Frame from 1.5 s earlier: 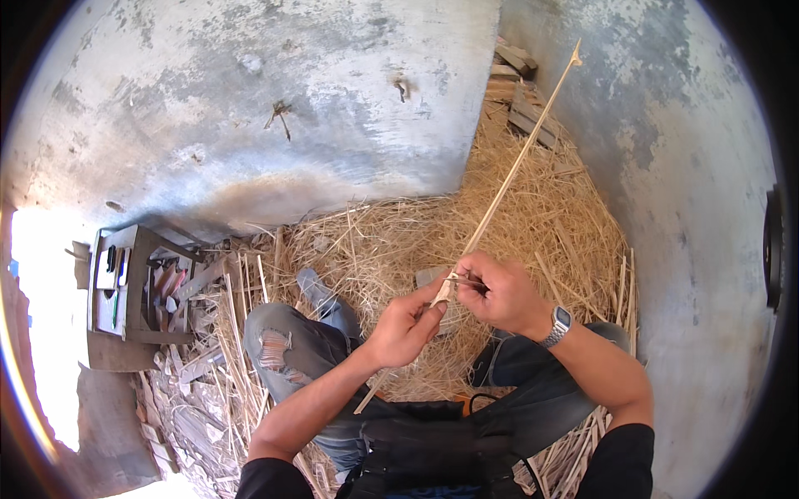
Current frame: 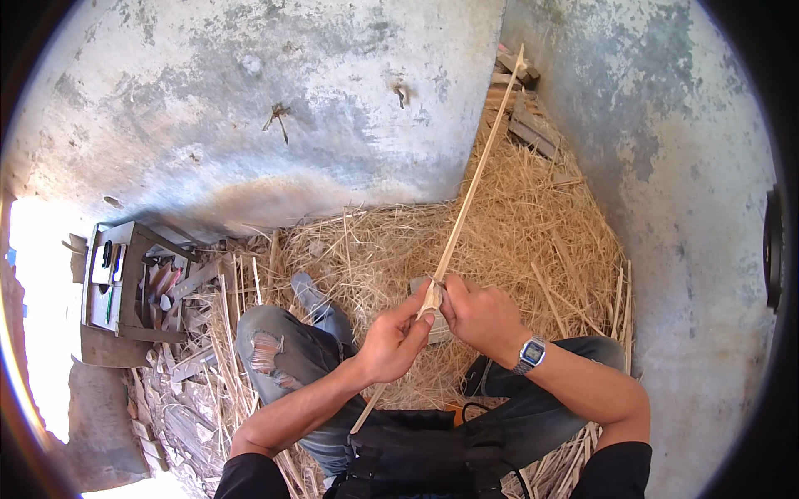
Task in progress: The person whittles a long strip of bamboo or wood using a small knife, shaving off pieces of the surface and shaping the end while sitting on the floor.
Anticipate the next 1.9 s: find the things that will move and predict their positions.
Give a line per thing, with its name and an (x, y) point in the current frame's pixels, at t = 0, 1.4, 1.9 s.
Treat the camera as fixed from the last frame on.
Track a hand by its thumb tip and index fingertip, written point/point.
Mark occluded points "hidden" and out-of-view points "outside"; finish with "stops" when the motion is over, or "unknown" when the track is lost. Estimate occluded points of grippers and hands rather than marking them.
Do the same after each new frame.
long thin bamboo strip: (447, 253) (434, 237) (482, 243)
small knife with pink handle: (442, 286) (505, 309) (520, 269)
left hand: (428, 319)/(429, 280) (421, 299)/(421, 263) (436, 316)/(447, 275)
right hand: (448, 300)/(453, 289) (477, 335)/(480, 343) (477, 295)/(482, 292)

